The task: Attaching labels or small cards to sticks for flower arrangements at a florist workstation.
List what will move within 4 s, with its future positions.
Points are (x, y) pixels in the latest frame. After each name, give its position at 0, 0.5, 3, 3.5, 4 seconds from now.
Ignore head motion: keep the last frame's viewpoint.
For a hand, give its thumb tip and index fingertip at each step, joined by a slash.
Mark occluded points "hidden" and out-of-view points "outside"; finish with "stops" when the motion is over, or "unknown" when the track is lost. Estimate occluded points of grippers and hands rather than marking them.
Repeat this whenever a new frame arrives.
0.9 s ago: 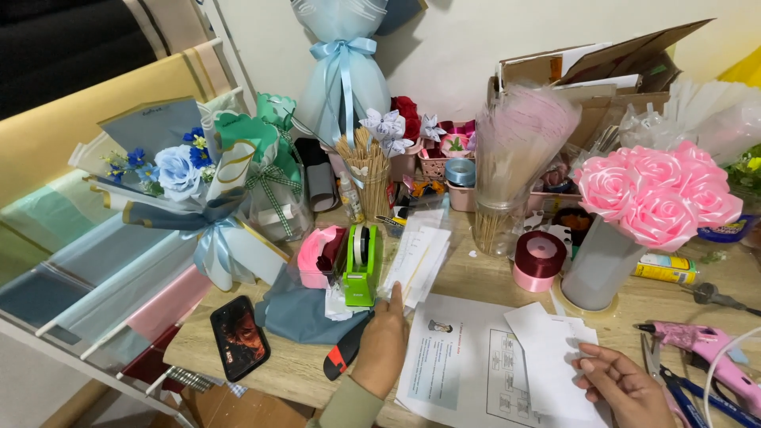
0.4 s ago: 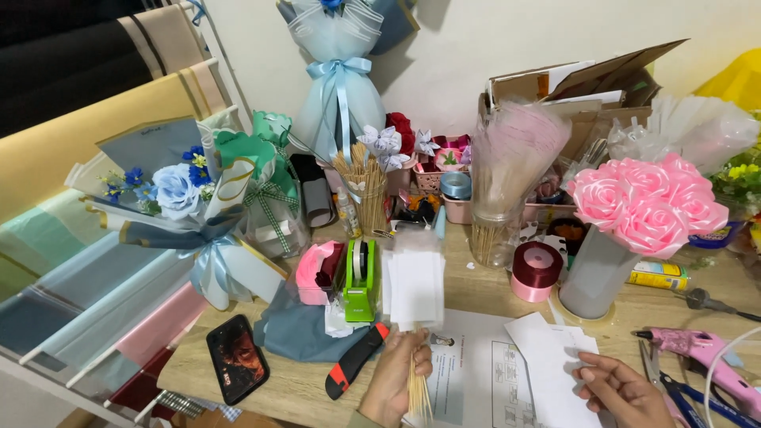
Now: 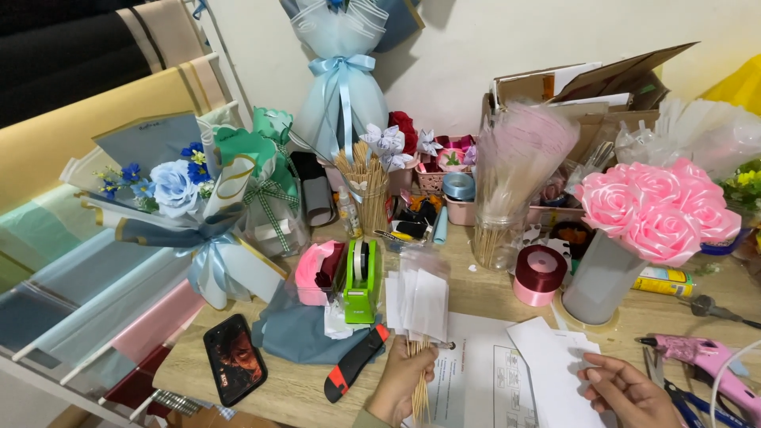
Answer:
bundle of sticks with white cards in sleeves: (417, 311) (413, 315) (382, 266) stops
single stick with clear plastic sleeve: hidden hidden (494, 166) (439, 156) (478, 291)
white paper slip: (562, 378) (562, 378) hidden hidden (552, 340)
left hand: (432, 350)/(423, 340) (437, 366)/(385, 329) (487, 178)/(481, 177) (433, 171)/(427, 163) (468, 294)/(475, 294)

